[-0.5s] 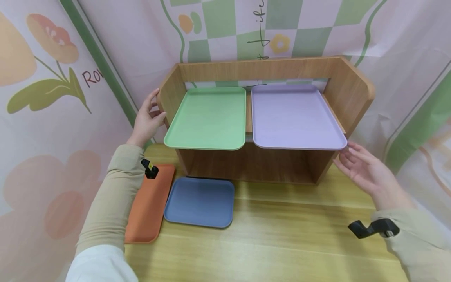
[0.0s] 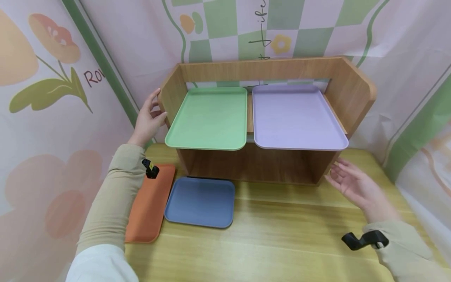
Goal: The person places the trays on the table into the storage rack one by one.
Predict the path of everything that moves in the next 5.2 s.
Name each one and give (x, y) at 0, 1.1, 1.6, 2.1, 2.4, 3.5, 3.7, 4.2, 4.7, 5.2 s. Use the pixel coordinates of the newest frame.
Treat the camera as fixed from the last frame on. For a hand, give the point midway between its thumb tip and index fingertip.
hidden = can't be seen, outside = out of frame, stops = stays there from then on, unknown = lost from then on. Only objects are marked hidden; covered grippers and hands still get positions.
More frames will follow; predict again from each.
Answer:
small blue tray: (201, 202) (201, 202) (201, 202) (201, 202) (201, 202) (202, 202) (203, 202) (209, 205) (218, 206) (221, 206)
right hand: (347, 163) (287, 198) (265, 203) (254, 202) (250, 204) (241, 205) (241, 204) (245, 203) (256, 205) (260, 204)

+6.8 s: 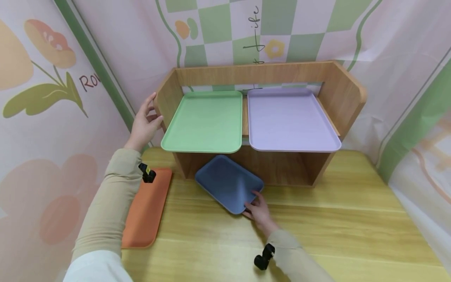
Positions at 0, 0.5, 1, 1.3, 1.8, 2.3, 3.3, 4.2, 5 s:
small blue tray: (229, 183) (226, 181) (225, 181) (225, 181) (224, 180) (217, 181) hidden (208, 170) (208, 170)
right hand: (258, 197) (250, 196) (259, 193) (271, 188) (263, 188) (248, 195) unknown

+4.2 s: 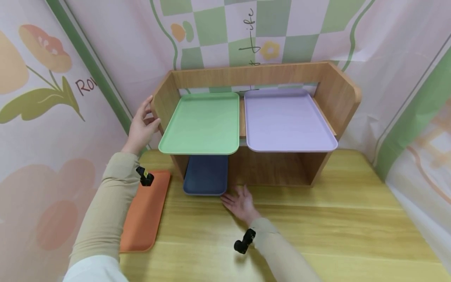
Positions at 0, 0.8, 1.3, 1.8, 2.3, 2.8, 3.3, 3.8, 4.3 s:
left hand: (166, 107) (165, 106) (166, 106) (165, 106) (166, 106) (166, 106) (158, 130) (147, 181) (137, 209)
right hand: (249, 186) (271, 189) (322, 179) (367, 121) (355, 102) stops

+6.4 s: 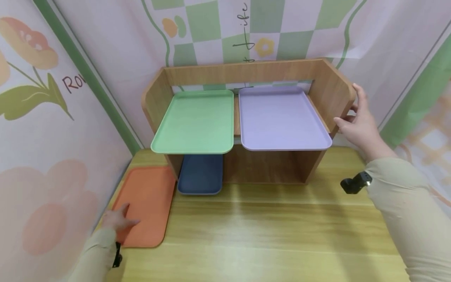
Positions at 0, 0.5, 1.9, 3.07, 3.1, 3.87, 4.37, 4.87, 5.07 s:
large orange tray: (144, 205) (144, 207) (148, 201) (144, 209) (144, 210) (148, 213) (179, 215) (223, 204) (239, 200)
left hand: (144, 212) (138, 212) (128, 194) (117, 204) (117, 205) (114, 210) (146, 205) (195, 190) (210, 187)

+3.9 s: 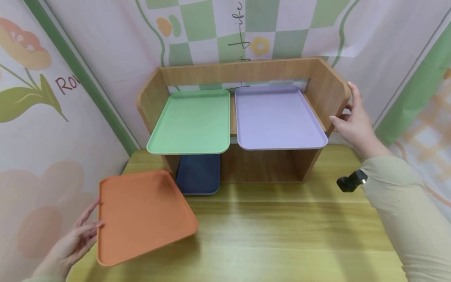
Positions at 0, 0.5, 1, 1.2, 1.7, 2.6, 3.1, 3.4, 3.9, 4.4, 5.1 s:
large orange tray: (144, 215) (176, 216) (221, 204) (236, 200) (257, 198) (270, 200) (271, 198) (271, 196) (271, 190) stops
left hand: (110, 211) (142, 206) (192, 190) (207, 187) (231, 187) (247, 193) (248, 192) (249, 191) (249, 186) stops

